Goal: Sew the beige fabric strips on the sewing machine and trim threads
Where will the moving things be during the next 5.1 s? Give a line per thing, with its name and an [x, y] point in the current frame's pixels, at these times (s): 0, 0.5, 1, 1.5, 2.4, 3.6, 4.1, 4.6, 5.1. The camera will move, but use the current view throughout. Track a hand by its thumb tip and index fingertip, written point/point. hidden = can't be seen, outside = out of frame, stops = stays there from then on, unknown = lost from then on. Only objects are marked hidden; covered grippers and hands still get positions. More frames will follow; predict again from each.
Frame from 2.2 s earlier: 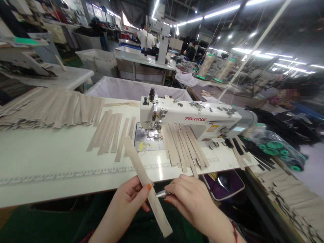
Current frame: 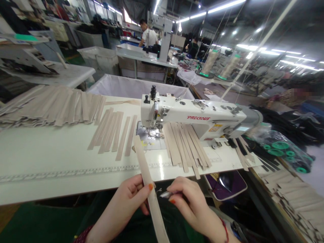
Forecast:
beige fabric strip: [150, 190] [135, 176] [160, 200] [150, 199] [143, 201] [153, 190] [148, 201] stops
metal thread snips: [168, 195] [193, 179] [183, 181] [178, 191] [182, 190] [181, 207] [173, 189] [175, 192] [169, 188]
left hand: [159, 182]/[158, 188] [151, 183]/[154, 184] [148, 201]/[158, 191] [156, 194]/[160, 196] [152, 189]/[154, 198] [151, 192]/[157, 190] [160, 190]/[158, 201] [158, 192]/[163, 183] [159, 191]/[160, 205]
right hand: [170, 198]/[168, 191] [182, 171]/[187, 185] [168, 180]/[171, 168] [165, 183]/[162, 181] [172, 186]/[171, 195] [170, 203]/[169, 211] [175, 193]/[174, 184] [175, 194]/[174, 188] [169, 193]/[169, 185]

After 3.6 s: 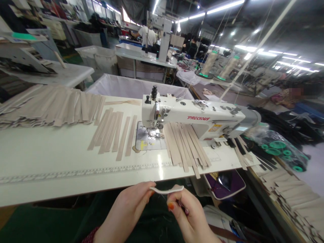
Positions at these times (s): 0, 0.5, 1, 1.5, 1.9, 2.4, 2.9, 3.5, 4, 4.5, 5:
beige fabric strip: [154, 190] [150, 201] [151, 202] [151, 201] [153, 201] [153, 201] [157, 198] [163, 191] [154, 194] stops
metal thread snips: [183, 206] [174, 188] [177, 191] [170, 188] [171, 189] [171, 190] [169, 211] [182, 193] [189, 191] [174, 187] [174, 189]
left hand: [152, 192]/[158, 190] [162, 190]/[159, 201] [160, 192]/[164, 183] [160, 190]/[161, 205] [163, 192]/[162, 207] [163, 192]/[162, 208] [169, 195]/[169, 206] [159, 194]/[167, 186] [162, 188]/[166, 197] [163, 191]/[166, 201] [163, 191]/[165, 204]
right hand: [172, 202]/[171, 210] [176, 193]/[176, 184] [176, 193]/[175, 188] [171, 192]/[170, 184] [170, 192]/[169, 185] [170, 194]/[170, 186] [171, 196]/[163, 188] [173, 188]/[170, 195] [180, 190]/[181, 180] [174, 191]/[174, 184] [176, 192]/[175, 186]

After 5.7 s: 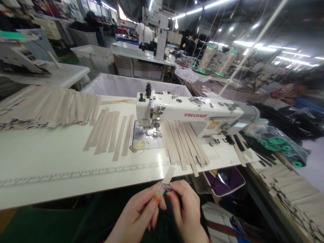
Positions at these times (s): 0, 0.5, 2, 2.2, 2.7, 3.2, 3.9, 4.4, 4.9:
beige fabric strip: [157, 195] [150, 197] [150, 193] [148, 191] [153, 192] [137, 193] [149, 189] [143, 194] [149, 189]
metal thread snips: [170, 189] [180, 189] [174, 195] [172, 196] [171, 202] [180, 195] [168, 187] [170, 186] [165, 183]
left hand: [161, 193]/[167, 202] [155, 189]/[163, 183] [159, 191]/[159, 191] [157, 188]/[157, 192] [160, 187]/[162, 198] [152, 187]/[154, 189] [155, 186]/[153, 197] [153, 185]/[158, 176] [156, 184]/[156, 201]
right hand: [174, 192]/[171, 187] [173, 180]/[174, 195] [162, 193]/[164, 182] [164, 189]/[161, 193] [163, 195]/[161, 203] [172, 190]/[172, 199] [168, 189]/[167, 184] [170, 187]/[171, 181] [163, 187]/[162, 178]

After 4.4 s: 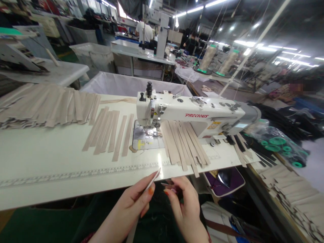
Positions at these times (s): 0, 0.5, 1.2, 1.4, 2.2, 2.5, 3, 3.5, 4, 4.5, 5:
beige fabric strip: [143, 196] [149, 191] [153, 191] [154, 191] [154, 191] [159, 198] [155, 191] [155, 192] [157, 195] [159, 200] [155, 190]
metal thread snips: [171, 188] [166, 184] [169, 186] [169, 186] [169, 186] [178, 184] [170, 186] [176, 183] [169, 185] [181, 185] [170, 188]
left hand: [154, 186]/[159, 177] [157, 186]/[157, 203] [158, 188]/[165, 187] [161, 191]/[167, 195] [160, 189]/[166, 189] [164, 195]/[170, 187] [161, 191]/[166, 191] [161, 191]/[167, 186] [163, 193]/[169, 192] [165, 198]/[168, 206] [161, 189]/[166, 190]
right hand: [171, 189]/[172, 182] [164, 188]/[163, 179] [169, 189]/[167, 180] [168, 190]/[167, 182] [169, 191]/[167, 182] [176, 186]/[177, 177] [169, 191]/[167, 183] [175, 187]/[175, 178] [170, 190]/[169, 182] [181, 175]/[177, 177] [169, 192]/[168, 185]

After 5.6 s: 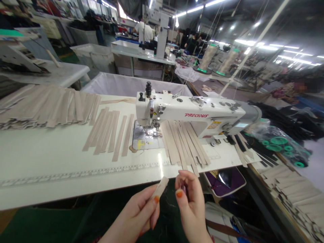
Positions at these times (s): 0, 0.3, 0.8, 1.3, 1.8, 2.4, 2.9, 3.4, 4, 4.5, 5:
beige fabric strip: [157, 194] [158, 195] [158, 192] [159, 193] [162, 193] [158, 189] [156, 195] [161, 193] [159, 184] [150, 177] [149, 156]
metal thread snips: [184, 189] [168, 197] [186, 194] [176, 209] [171, 225] [187, 196] [198, 188] [188, 185] [225, 149] [225, 145] [225, 145]
left hand: [163, 194]/[168, 193] [166, 195]/[171, 197] [165, 192]/[170, 196] [164, 193]/[169, 194] [167, 196]/[174, 197] [161, 188]/[166, 182] [166, 193]/[169, 184] [170, 184]/[174, 185] [169, 181]/[166, 187] [150, 158]/[150, 151] [139, 138]/[145, 134]
right hand: [176, 187]/[177, 175] [170, 189]/[165, 184] [175, 188]/[173, 183] [173, 189]/[169, 185] [177, 188]/[175, 193] [178, 188]/[174, 188] [190, 177]/[188, 180] [179, 182]/[175, 182] [224, 149]/[226, 148] [160, 194]/[157, 184] [149, 167]/[147, 160]

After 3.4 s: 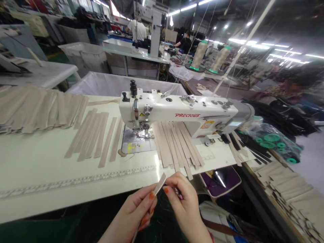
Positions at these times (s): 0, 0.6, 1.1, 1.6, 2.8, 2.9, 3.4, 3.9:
beige fabric strip: [148, 202] [146, 192] [138, 183] [139, 160] stops
metal thread snips: [178, 192] [219, 148] [219, 144] stops
left hand: [158, 192]/[163, 191] [157, 189]/[155, 194] [138, 163]/[140, 155] [129, 141]/[136, 136] [132, 147]/[135, 142] [132, 147]/[135, 142] [131, 154]/[136, 143] [132, 152]/[136, 142]
right hand: [168, 188]/[164, 189] [218, 148]/[220, 148] [150, 202]/[145, 192] [138, 172]/[135, 165] [139, 161]/[135, 160] [139, 161]/[135, 160] [141, 169]/[139, 176] [146, 165]/[145, 171]

